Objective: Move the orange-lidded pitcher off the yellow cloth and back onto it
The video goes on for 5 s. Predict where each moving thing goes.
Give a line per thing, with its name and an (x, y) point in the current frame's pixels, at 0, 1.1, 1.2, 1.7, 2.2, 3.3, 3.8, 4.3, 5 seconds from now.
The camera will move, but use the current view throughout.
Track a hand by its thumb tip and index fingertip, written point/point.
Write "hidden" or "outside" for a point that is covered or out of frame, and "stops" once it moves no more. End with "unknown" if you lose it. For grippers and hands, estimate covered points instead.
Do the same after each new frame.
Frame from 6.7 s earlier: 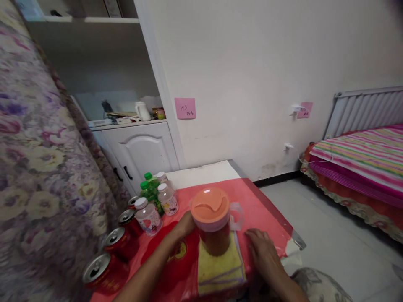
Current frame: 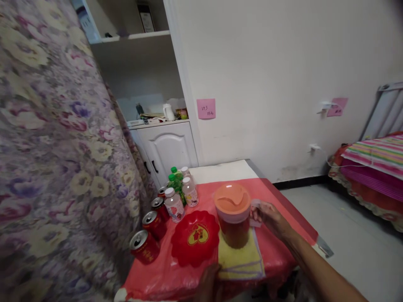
orange-lidded pitcher: (234, 216) (247, 208) (253, 206) (274, 201) stops
folded yellow cloth: (240, 254) (240, 254) (240, 254) (240, 254) (238, 244) (237, 237) (236, 232) (237, 232) (239, 227)
right hand: (260, 205)/(253, 212) (272, 195)/(276, 208) (279, 196)/(284, 208) (301, 195)/(306, 208) (299, 196)/(301, 207) (250, 249)/(250, 243) (251, 243)/(250, 230) unknown

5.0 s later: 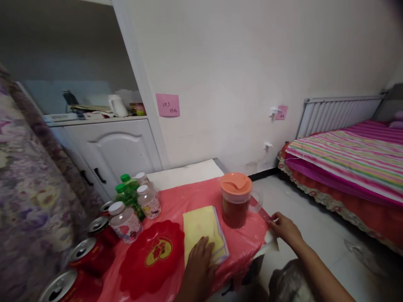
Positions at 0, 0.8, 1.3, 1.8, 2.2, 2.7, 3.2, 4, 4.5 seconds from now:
orange-lidded pitcher: (236, 200) (236, 200) (236, 200) (235, 202) (235, 201) (241, 200) (241, 203) (236, 202) (205, 212)
left hand: (211, 266)/(214, 246) (250, 267)/(249, 262) (233, 275)/(226, 243) (224, 265)/(215, 239) (224, 258)/(214, 237) (223, 251)/(213, 234) (222, 248)/(212, 231) (222, 266)/(212, 246) (213, 293)/(211, 265)
right hand: (270, 220)/(271, 222) (268, 222)/(269, 223) (266, 209)/(265, 211) (254, 192)/(256, 203) (254, 191)/(258, 202) (262, 192)/(264, 202) (263, 195)/(264, 204) (260, 195)/(261, 202) (228, 199)/(230, 207)

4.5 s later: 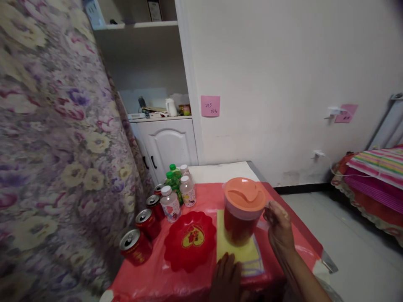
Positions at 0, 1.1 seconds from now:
orange-lidded pitcher: (242, 211) (233, 215)
right hand: (270, 204)/(271, 213) (254, 205)/(258, 217)

